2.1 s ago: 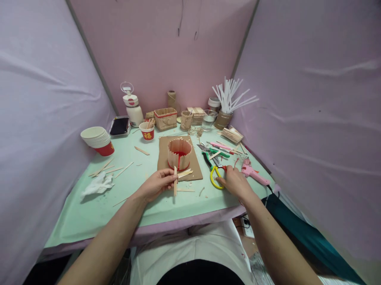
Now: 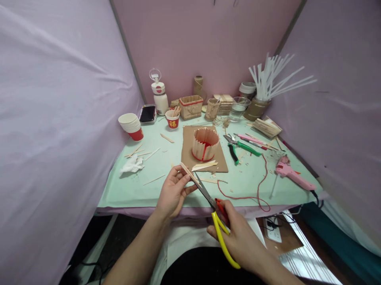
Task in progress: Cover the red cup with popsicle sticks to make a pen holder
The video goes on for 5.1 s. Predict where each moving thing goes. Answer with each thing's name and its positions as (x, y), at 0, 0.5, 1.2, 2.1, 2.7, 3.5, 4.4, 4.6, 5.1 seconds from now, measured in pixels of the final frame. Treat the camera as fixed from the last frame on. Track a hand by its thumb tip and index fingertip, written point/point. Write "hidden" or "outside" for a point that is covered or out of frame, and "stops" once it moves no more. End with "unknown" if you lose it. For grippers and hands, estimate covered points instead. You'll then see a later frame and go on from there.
scissors with yellow and red handles: (215, 210) (215, 210) (216, 215) (215, 220) (218, 222) (220, 223) stops
wooden popsicle stick: (190, 175) (191, 176) (192, 177) (193, 186) (197, 187) (199, 190) (200, 192) (201, 197) (203, 199)
left hand: (192, 174)/(187, 169) (194, 175)/(188, 171) (195, 177)/(190, 172) (199, 189)/(195, 190) (205, 190)/(199, 191) (206, 197)/(202, 197) (204, 189)/(199, 192) (203, 195)/(199, 197) (205, 196)/(202, 197)
right hand: (210, 227)/(215, 209) (210, 229)/(215, 214) (210, 224)/(217, 224) (208, 232)/(215, 225) (212, 230)/(218, 229) (212, 233)/(220, 227) (214, 230)/(221, 225) (212, 233)/(220, 225) (216, 233)/(219, 228)

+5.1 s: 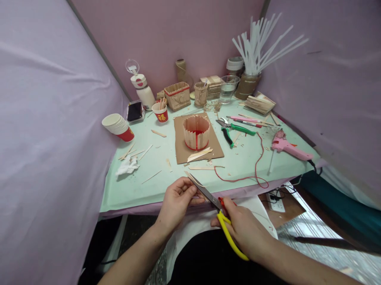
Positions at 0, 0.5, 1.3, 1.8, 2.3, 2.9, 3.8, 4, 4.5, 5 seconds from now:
scissors with yellow and red handles: (220, 209) (219, 209) (221, 209) (221, 210) (220, 206) (227, 207) (230, 212) (231, 211) (242, 153) (237, 145)
wooden popsicle stick: (198, 188) (199, 193) (203, 196) (207, 203) (207, 197) (215, 198) (219, 201) (218, 198) (202, 173) (203, 166)
left hand: (200, 185)/(197, 187) (197, 187)/(197, 190) (197, 184)/(196, 186) (200, 189)/(200, 192) (200, 184)/(199, 186) (209, 185)/(209, 189) (215, 188)/(211, 193) (210, 185)/(207, 190) (200, 164)/(193, 164) (198, 156)/(193, 157)
right hand: (217, 217)/(219, 212) (212, 220)/(221, 211) (217, 218)/(222, 212) (214, 219)/(222, 213) (215, 214)/(221, 209) (220, 212)/(226, 210) (221, 215)/(229, 214) (224, 219)/(230, 221) (240, 163)/(246, 164) (229, 155)/(227, 156)

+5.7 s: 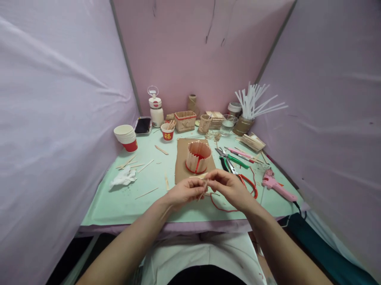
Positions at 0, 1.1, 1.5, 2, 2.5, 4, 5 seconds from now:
wooden popsicle stick: (207, 184) (197, 166) stops
left hand: (208, 188)/(206, 192) (188, 173)/(194, 172) (189, 174)/(194, 174) (189, 175)/(194, 175) (189, 175)/(193, 174) (192, 177)/(198, 174) (192, 176)/(197, 174)
right hand: (208, 181)/(205, 179) (203, 160)/(199, 163) (201, 160)/(198, 163) (204, 161)/(197, 160) (200, 160)/(200, 161) (198, 160)/(200, 158) (199, 161)/(199, 157)

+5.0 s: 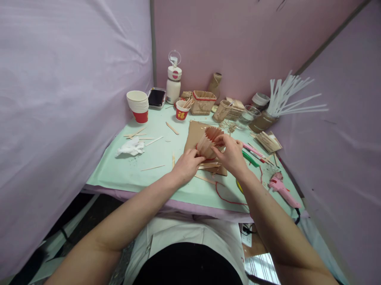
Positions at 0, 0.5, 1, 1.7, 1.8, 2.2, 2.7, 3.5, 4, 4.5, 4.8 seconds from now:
scissors with yellow and red handles: (239, 185) (239, 185) (239, 185) (239, 185) (239, 185) (246, 170) (264, 178) (224, 210) (219, 216) (220, 221) (229, 219)
wooden popsicle stick: (208, 151) (210, 152) (211, 151) (218, 174) (221, 181) (225, 194) (218, 193) (218, 197) (217, 203) (219, 208) (224, 211)
left hand: (201, 161)/(206, 160) (203, 162)/(207, 159) (203, 162)/(207, 159) (218, 171)/(218, 172) (221, 175)/(220, 176) (231, 188)/(225, 184) (221, 188)/(215, 186) (220, 189)/(212, 187) (221, 196)/(214, 193) (221, 200)/(214, 198) (221, 196)/(215, 194)

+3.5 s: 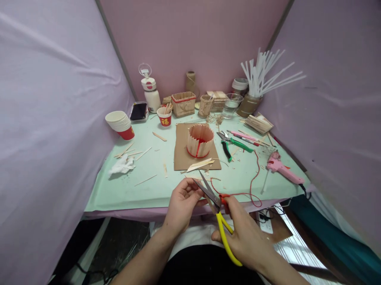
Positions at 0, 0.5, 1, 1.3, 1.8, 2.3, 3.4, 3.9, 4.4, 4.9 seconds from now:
scissors with yellow and red handles: (219, 207) (216, 213) (218, 218) (226, 214) (219, 217) (220, 222) (230, 214) (235, 208) (245, 160) (237, 163)
wooden popsicle stick: (205, 196) (206, 202) (209, 207) (214, 209) (214, 212) (215, 216) (215, 209) (215, 212) (198, 168) (202, 162)
left hand: (205, 188)/(200, 187) (207, 194)/(203, 192) (209, 198)/(204, 197) (209, 194)/(204, 194) (210, 197)/(207, 195) (211, 201)/(208, 199) (214, 201)/(212, 201) (214, 201)/(211, 197) (196, 162)/(195, 159) (197, 158)/(196, 158)
right hand: (216, 231)/(218, 205) (214, 234)/(220, 218) (216, 230)/(221, 224) (221, 229)/(224, 221) (218, 238)/(223, 222) (218, 236)/(223, 226) (223, 223)/(232, 223) (222, 216)/(232, 217) (241, 176)/(248, 175) (237, 171)/(240, 166)

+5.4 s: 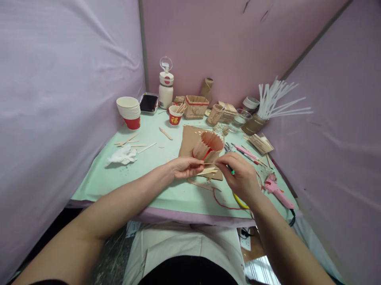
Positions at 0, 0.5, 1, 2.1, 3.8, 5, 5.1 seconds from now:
wooden popsicle stick: (209, 164) (209, 156) (205, 158) stops
left hand: (203, 163)/(208, 163) (201, 161)/(203, 163) (198, 163)/(201, 165) stops
right hand: (219, 164)/(215, 166) (218, 150)/(216, 151) (214, 152)/(212, 156) (212, 152)/(211, 156) (209, 152)/(211, 153) stops

